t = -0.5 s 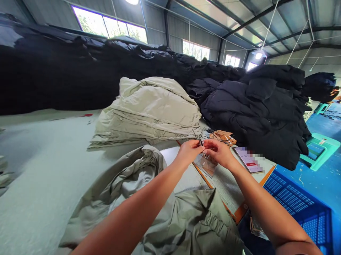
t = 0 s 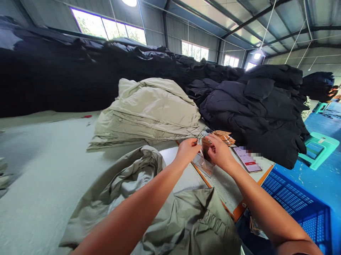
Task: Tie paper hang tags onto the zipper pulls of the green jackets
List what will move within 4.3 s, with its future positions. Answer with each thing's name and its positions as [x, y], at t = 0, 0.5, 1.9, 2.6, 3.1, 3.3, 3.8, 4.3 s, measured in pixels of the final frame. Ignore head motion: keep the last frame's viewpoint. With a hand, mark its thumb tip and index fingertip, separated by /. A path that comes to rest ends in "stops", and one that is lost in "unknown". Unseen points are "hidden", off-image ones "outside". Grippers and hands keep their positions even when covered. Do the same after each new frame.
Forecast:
bunch of paper hang tags on a black string: [206, 147] [209, 150] outside outside outside outside outside outside
left hand: [199, 147]/[202, 145] [201, 143]/[201, 142] [115, 225]/[120, 218] [106, 217]/[107, 219] [114, 221]/[112, 227] [116, 222]/[114, 227] [120, 231]/[127, 224] [128, 233]/[139, 218]
right hand: [211, 149]/[204, 138] [212, 142]/[211, 140] [113, 214]/[123, 207] outside/[101, 250] [126, 202]/[130, 223] [127, 201]/[134, 209] [120, 210]/[126, 209] [124, 205]/[130, 200]

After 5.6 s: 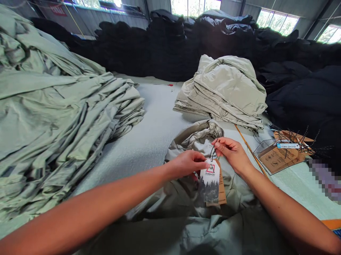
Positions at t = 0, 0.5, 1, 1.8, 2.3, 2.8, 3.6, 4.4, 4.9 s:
bunch of paper hang tags on a black string: [212, 182] [222, 202] [218, 195] [219, 194] [219, 194] [218, 196] [219, 201] [220, 202] [214, 193]
light green hooded jacket: [197, 205] [198, 205] [195, 193] [195, 191] stops
left hand: [214, 165]/[210, 169] [198, 168]/[201, 171] [195, 166]/[201, 170] [192, 170]/[200, 176] [195, 169]/[193, 168] [198, 164]/[198, 165] [200, 163]/[200, 165] [195, 163]/[199, 166] [205, 155]/[202, 157]
right hand: [214, 144]/[212, 145] [211, 160]/[214, 165] [208, 160]/[207, 166] [214, 179]/[214, 186] [210, 165]/[206, 168] [204, 167]/[202, 170] [207, 168]/[204, 171] [205, 166]/[203, 167] [205, 156]/[204, 157]

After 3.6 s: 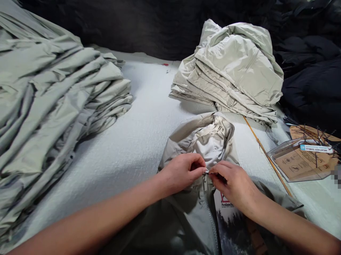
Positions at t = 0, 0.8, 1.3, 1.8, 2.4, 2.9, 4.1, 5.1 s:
bunch of paper hang tags on a black string: [232, 223] [232, 224] [228, 220] [224, 219] [223, 217] [223, 218] [207, 212] [200, 208]
light green hooded jacket: [200, 209] [200, 210] [201, 217] stops
left hand: [205, 170]/[204, 172] [199, 168]/[203, 171] [213, 163]/[209, 164] [214, 164]/[209, 163] [216, 167]/[215, 167] [217, 172]/[216, 181] [219, 170]/[206, 174] [205, 162]/[208, 163]
right hand: [214, 175]/[209, 179] [211, 172]/[208, 174] [213, 164]/[211, 163] [210, 165]/[212, 164] [213, 162]/[214, 163] [213, 166]/[214, 164] [209, 179]/[208, 179] [212, 168]/[211, 170]

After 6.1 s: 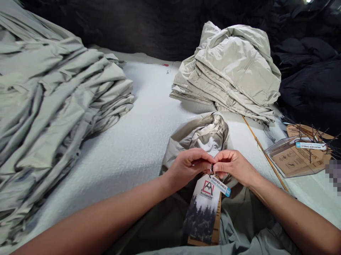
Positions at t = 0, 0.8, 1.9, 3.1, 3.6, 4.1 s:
bunch of paper hang tags on a black string: [204, 208] [207, 200] [207, 201] [206, 202] [203, 203] [200, 200]
left hand: [213, 165]/[214, 166] [213, 159]/[209, 159] [209, 160]/[208, 160] [211, 158]/[209, 161] [208, 153]/[206, 155] [213, 159]/[210, 159]
right hand: [211, 169]/[213, 167] [211, 162]/[211, 163] [211, 161]/[212, 164] [211, 162]/[211, 160] [208, 167]/[209, 170] [209, 163]/[207, 163]

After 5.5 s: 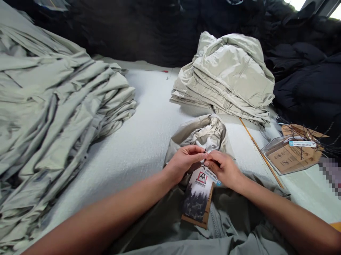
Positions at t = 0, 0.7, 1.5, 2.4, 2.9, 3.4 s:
bunch of paper hang tags on a black string: [199, 196] [205, 192] [203, 204] [203, 159] stops
left hand: [209, 156]/[205, 154] [191, 183]/[198, 178] [186, 189]/[194, 179] [195, 191]/[194, 195] [190, 185]/[196, 189] [194, 184]/[198, 188]
right hand: [205, 161]/[206, 166] [215, 180]/[201, 176] [205, 172]/[211, 171] [209, 151]/[212, 147] [205, 145]/[211, 143] [202, 148]/[209, 144]

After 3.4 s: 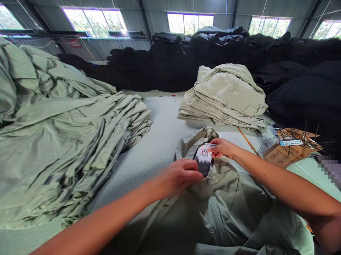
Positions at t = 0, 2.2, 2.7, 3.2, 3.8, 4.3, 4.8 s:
light green hooded jacket: [205, 205] [198, 174] [207, 106] [220, 90] stops
light green hooded jacket: [53, 140] [53, 140] [53, 140] [53, 140] [53, 140] outside [104, 205]
left hand: [196, 175]/[200, 181] [172, 168]/[174, 162] unknown
right hand: [203, 152]/[209, 149] [230, 166]/[224, 156] [245, 71]/[245, 70] unknown

